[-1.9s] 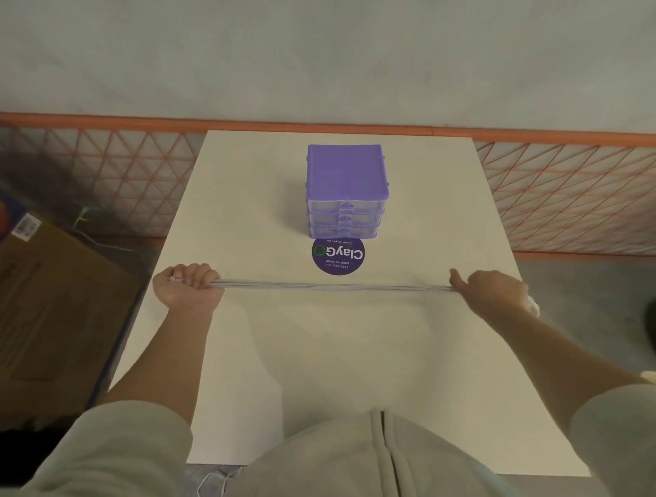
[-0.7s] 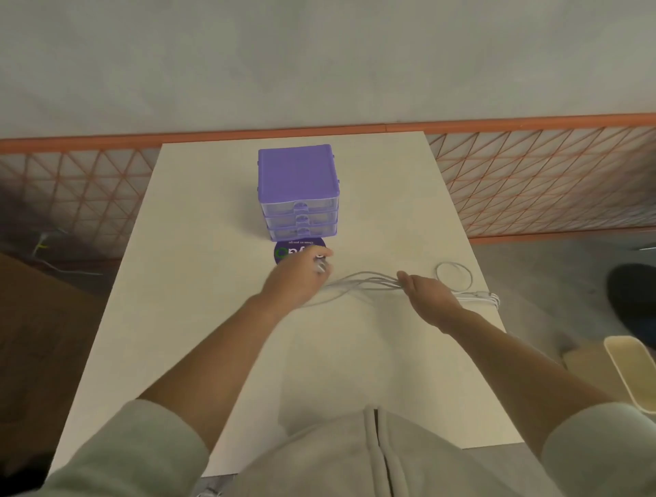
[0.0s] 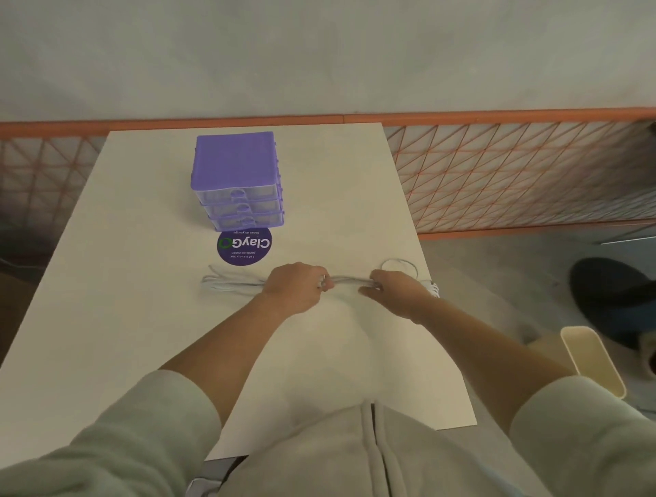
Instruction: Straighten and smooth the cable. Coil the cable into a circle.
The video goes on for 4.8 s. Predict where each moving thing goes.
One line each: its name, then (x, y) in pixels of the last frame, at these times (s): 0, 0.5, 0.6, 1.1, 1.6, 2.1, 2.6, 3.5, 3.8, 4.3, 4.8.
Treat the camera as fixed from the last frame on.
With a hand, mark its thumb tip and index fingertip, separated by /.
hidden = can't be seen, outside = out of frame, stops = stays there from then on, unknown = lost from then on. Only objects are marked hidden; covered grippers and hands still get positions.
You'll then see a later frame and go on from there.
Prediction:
bundle of white cables: (343, 280) (349, 267) (349, 267) (350, 262) (323, 271) (279, 281) (194, 281) (244, 258) (248, 269) (251, 281) (163, 277)
left hand: (321, 281)/(327, 282) (317, 267)/(316, 273) (317, 269)/(316, 273) (314, 267)/(312, 274) (317, 271)/(311, 274) (116, 182)/(140, 205) (55, 200)/(58, 224) (46, 253)/(45, 270) (69, 268)/(63, 282) (63, 282)/(57, 296) (57, 259)/(50, 275)
right hand: (362, 289)/(379, 295) (425, 274)/(431, 274) (429, 269)/(435, 266) (424, 279)/(426, 280) (330, 268)/(330, 267) (375, 275)/(375, 270) (206, 287)/(217, 244) (310, 235)/(326, 266) (313, 245)/(333, 268) (349, 251)/(364, 276) (158, 265)/(178, 253)

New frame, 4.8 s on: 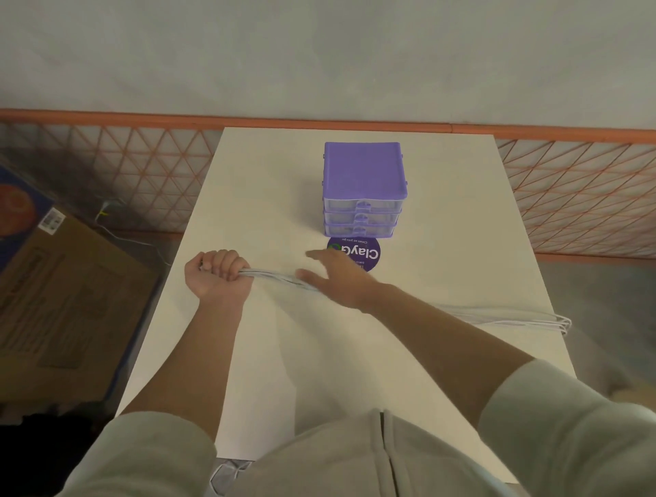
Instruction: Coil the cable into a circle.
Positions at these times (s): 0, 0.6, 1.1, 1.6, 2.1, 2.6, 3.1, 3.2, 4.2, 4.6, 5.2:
bundle of white cables: (297, 282) (271, 262) (277, 262) (291, 245) (342, 255) (354, 261) (358, 252) (354, 252) (333, 265) (350, 256) (344, 262)
left hand: (214, 256)/(209, 270) (223, 234)/(215, 250) (261, 262)/(266, 269) (281, 237)/(264, 262) (248, 226)/(249, 246) (250, 239)/(254, 259) (270, 232)/(277, 258) (290, 234)/(297, 260) (320, 242)/(323, 268) (333, 242)/(329, 272) (334, 249)/(339, 280)
right hand: (298, 271)/(307, 258) (283, 262)/(294, 280) (295, 254)/(310, 270) (300, 244)/(316, 264) (364, 257)/(374, 280) (383, 268)/(375, 259) (379, 264)/(392, 287) (375, 274)/(387, 287) (347, 256)/(364, 271) (346, 276)/(348, 240) (350, 256)/(366, 262)

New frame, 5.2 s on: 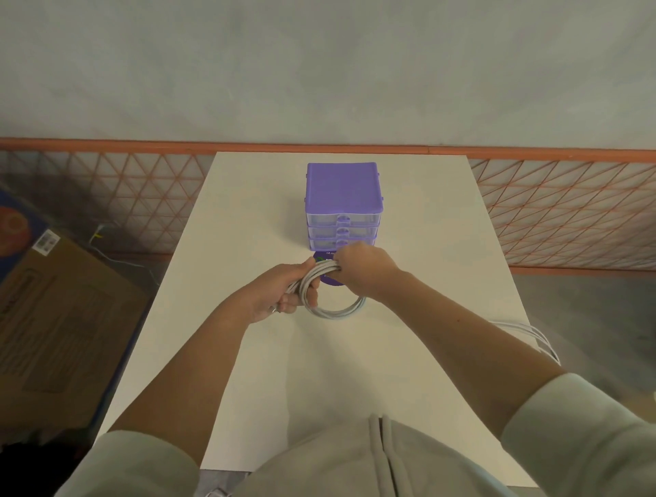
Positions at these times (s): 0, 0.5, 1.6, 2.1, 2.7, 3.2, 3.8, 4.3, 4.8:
bundle of white cables: (323, 270) (324, 282) (324, 288) (328, 287) (333, 295) (338, 286) (340, 283) stops
left hand: (312, 257)/(317, 286) (297, 255)/(294, 277) (301, 256)/(294, 279) (306, 253)/(303, 277) (310, 248)/(296, 276) (308, 251)/(304, 276) (324, 266)/(326, 274) (337, 266)/(333, 265) (345, 265)/(318, 277)
right hand: (329, 265)/(344, 270) (322, 256)/(341, 277) (310, 252)/(313, 270) (312, 255)/(341, 276) (316, 263)/(341, 280) (323, 257)/(343, 263) (344, 261)/(330, 255) (329, 241)/(340, 265) (327, 244)/(337, 269)

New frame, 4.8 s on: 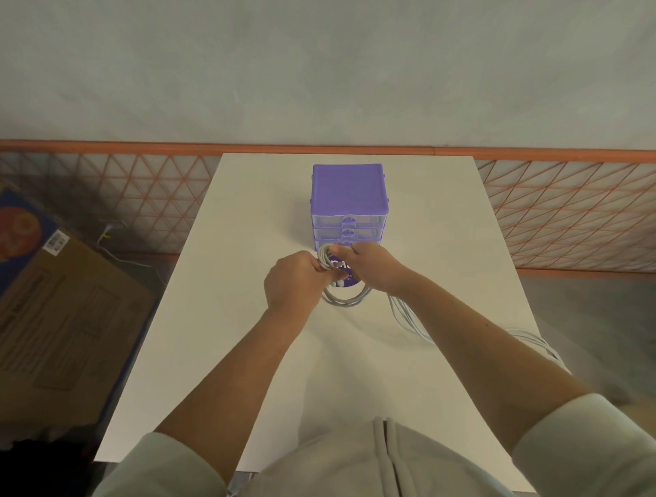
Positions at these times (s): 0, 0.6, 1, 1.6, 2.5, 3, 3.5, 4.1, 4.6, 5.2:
left hand: (350, 266)/(323, 279) (329, 256)/(334, 271) (329, 259)/(319, 257) (336, 262)/(332, 258) (328, 272)/(346, 266) (345, 282)/(343, 266) (341, 279)/(342, 269) (319, 243)/(330, 276) (320, 254)/(335, 273) (330, 271)/(333, 288)
right hand: (332, 245)/(342, 271) (337, 240)/(351, 268) (334, 243)/(352, 268) (339, 237)/(361, 266) (343, 241)/(361, 268) (337, 245)/(355, 272) (338, 249)/(360, 275) (335, 246)/(357, 267) (333, 239)/(341, 271) (331, 246)/(360, 270)

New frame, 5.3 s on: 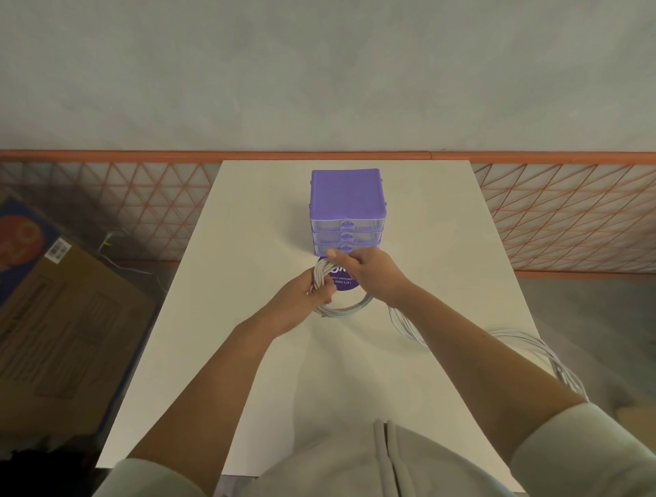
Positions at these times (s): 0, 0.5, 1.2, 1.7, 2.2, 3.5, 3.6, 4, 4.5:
bundle of white cables: (340, 290) (339, 280) (324, 255) (323, 253) (329, 253) (326, 270) (326, 268) (319, 267) (325, 256)
left hand: (333, 284)/(332, 290) (310, 239)/(320, 273) (280, 231)/(299, 259) (287, 228)/(305, 261) (295, 225)/(314, 246) (300, 231)/(305, 265) (300, 235)/(306, 268) (289, 234)/(292, 268) (281, 230)/(276, 264)
right hand: (330, 251)/(355, 275) (331, 233)/(340, 268) (352, 256)/(349, 263) (323, 257)/(324, 278) (330, 260)/(323, 278) (318, 260)/(324, 269) (322, 252)/(325, 263) (330, 272)/(337, 270) (343, 262)/(345, 259)

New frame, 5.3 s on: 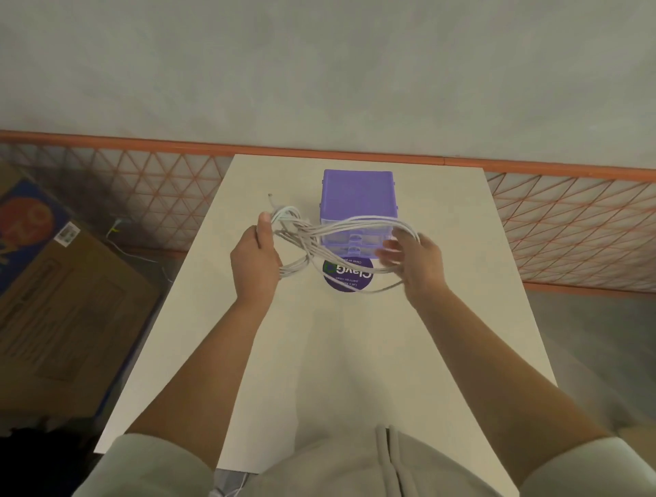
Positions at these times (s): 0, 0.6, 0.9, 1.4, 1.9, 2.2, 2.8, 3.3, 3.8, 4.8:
bundle of white cables: (320, 244) (308, 236) (314, 239) (306, 229) (315, 245) (311, 239) (331, 241) (330, 243) (319, 247) (321, 265)
left hand: (261, 214)/(274, 248) (231, 199)/(248, 230) (235, 201)/(252, 230) (230, 211)/(259, 236) (256, 215)/(277, 245) (260, 215)/(285, 248) (314, 234)/(315, 250) (305, 255)/(314, 247) (292, 210)/(292, 243) (305, 231)/(309, 249)
right hand: (396, 231)/(392, 234) (377, 234)/(401, 240) (384, 248)/(407, 256) (396, 262)/(401, 281) (341, 269)/(358, 231) (307, 252)/(318, 264) (341, 246)/(354, 253) (339, 246)/(350, 257) (322, 235)/(343, 241) (336, 242)/(343, 232)

